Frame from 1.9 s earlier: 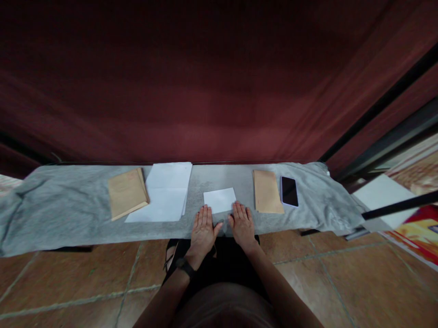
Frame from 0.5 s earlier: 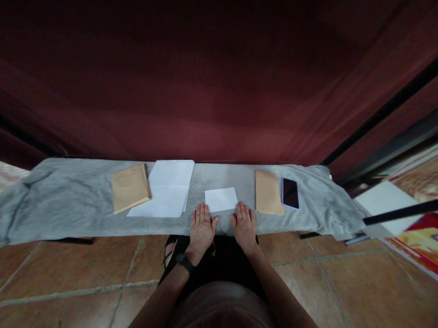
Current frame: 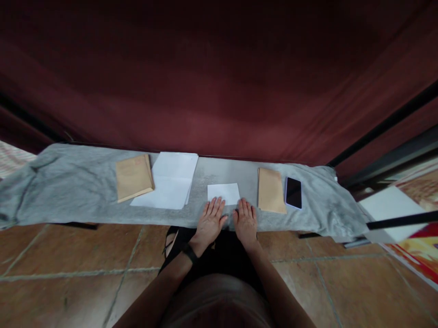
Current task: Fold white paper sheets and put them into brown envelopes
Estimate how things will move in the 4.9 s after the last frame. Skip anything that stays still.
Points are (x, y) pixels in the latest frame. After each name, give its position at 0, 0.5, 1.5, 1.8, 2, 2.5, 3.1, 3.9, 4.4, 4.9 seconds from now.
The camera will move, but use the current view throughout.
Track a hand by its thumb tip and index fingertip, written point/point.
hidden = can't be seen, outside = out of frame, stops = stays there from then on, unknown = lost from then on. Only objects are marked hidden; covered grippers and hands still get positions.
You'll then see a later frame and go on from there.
left hand: (225, 217)/(225, 203) (228, 219)/(230, 207) (222, 207)/(220, 195) (217, 203)/(213, 192) (216, 202)/(210, 191) (213, 201)/(208, 190) (214, 200)/(209, 189) (224, 203)/(225, 192) (224, 200)/(224, 189) (222, 199)/(215, 187)
right hand: (237, 213)/(240, 201) (227, 210)/(225, 200) (229, 205)/(231, 194) (231, 204)/(236, 194) (233, 204)/(238, 194) (234, 205)/(240, 195) (236, 205)/(241, 196) (226, 199)/(226, 192) (227, 195)/(228, 186) (230, 195)/(234, 185)

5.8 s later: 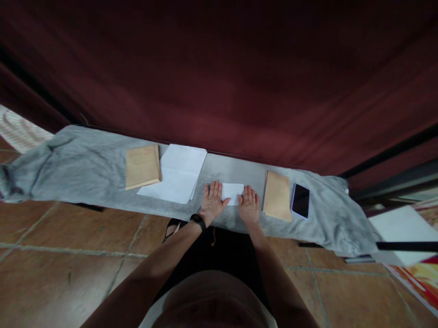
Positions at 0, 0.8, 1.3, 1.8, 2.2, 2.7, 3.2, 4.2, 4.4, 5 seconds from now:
left hand: (228, 199)/(220, 185) (227, 199)/(221, 186) (226, 197)/(227, 187) (225, 196)/(220, 184) (221, 199)/(216, 186) (219, 199)/(216, 187) (228, 206)/(232, 194) (230, 213)/(229, 198) (229, 213)/(228, 198) (222, 215)/(217, 198)
right hand: (240, 197)/(246, 188) (231, 196)/(230, 188) (229, 194)/(229, 186) (234, 195)/(239, 186) (245, 198)/(244, 191) (245, 205)/(244, 201) (229, 198)/(230, 189) (238, 208)/(244, 196) (239, 208)/(244, 197) (245, 210)/(249, 199)

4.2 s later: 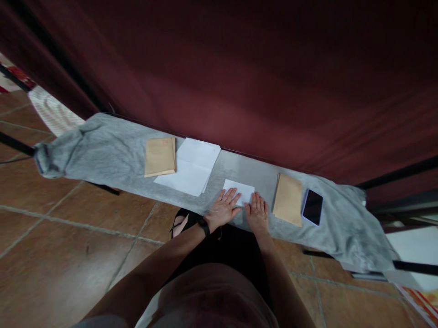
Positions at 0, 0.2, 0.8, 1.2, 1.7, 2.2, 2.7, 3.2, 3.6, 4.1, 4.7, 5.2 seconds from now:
left hand: (239, 209)/(240, 195) (239, 210)/(239, 195) (232, 211)/(228, 194) (230, 203)/(230, 191) (231, 196)/(236, 185) (235, 197)/(235, 185) (235, 197)/(235, 185) (235, 197)/(234, 185) (235, 197)/(235, 185) (235, 197)/(235, 186) (229, 202)/(229, 191) (227, 198)/(230, 198)
right hand: (248, 206)/(254, 195) (249, 206)/(255, 196) (255, 209)/(260, 199) (245, 204)/(247, 193) (236, 196)/(238, 187) (240, 197)/(244, 188) (247, 202)/(253, 192) (252, 206)/(256, 196) (252, 207)/(252, 196) (237, 201)/(240, 191) (247, 205)/(252, 194) (248, 207)/(247, 198)

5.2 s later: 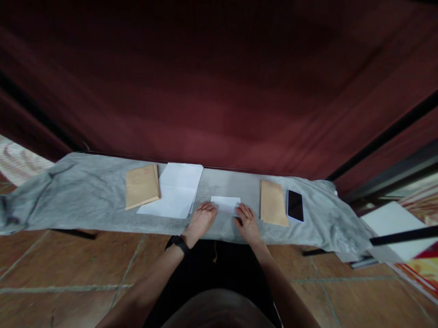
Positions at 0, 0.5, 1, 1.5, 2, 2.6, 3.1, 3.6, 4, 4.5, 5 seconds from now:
left hand: (215, 214)/(218, 213) (215, 208)/(213, 201) (213, 213)/(215, 202) (224, 220)/(223, 207) (223, 225)/(220, 209) (231, 239)/(232, 222) (230, 240)/(231, 221) (222, 235)/(218, 217) (224, 221)/(222, 208) (225, 214)/(226, 202) (227, 214)/(220, 200)
right hand: (237, 219)/(235, 210) (241, 202)/(239, 206) (238, 206)/(238, 197) (230, 223)/(232, 210) (236, 226)/(240, 213) (230, 232)/(231, 218) (234, 233)/(236, 218) (237, 233)/(240, 218) (237, 223)/(239, 211) (230, 212)/(232, 202) (236, 214)/(241, 203)

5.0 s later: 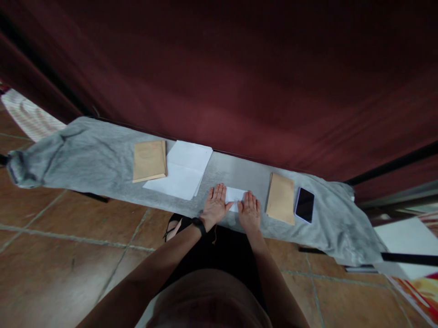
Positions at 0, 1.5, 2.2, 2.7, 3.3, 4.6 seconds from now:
left hand: (231, 203)/(225, 187) (222, 206)/(219, 192) (231, 226)/(234, 209) (229, 227)/(229, 208) (224, 221)/(226, 206) (226, 226)/(230, 211)
right hand: (240, 204)/(247, 194) (238, 214)/(243, 201) (238, 216)/(243, 203) (242, 219)/(247, 206) (242, 196)/(242, 187) (240, 214)/(236, 211)

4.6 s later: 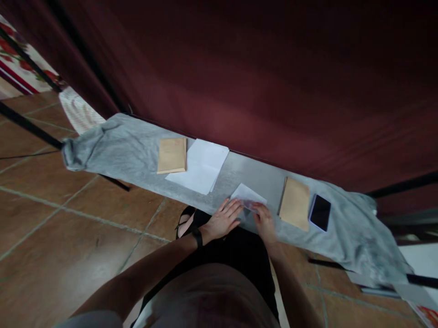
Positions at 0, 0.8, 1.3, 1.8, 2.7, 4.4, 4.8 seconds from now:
brown envelope: (171, 155) (171, 155) (169, 155) (152, 163) (207, 190) (230, 212) (237, 221)
left hand: (239, 222)/(244, 209) (241, 203)/(240, 193) (171, 163)/(161, 163) (154, 173)/(151, 175) (221, 209)/(218, 210) (233, 228)/(250, 210) (220, 223)/(237, 207)
right hand: (254, 213)/(250, 210) (249, 211)/(252, 200) (248, 213)/(250, 201) (249, 211)/(250, 201) (236, 207)/(233, 203) (248, 216)/(244, 211) (264, 231)/(256, 229)

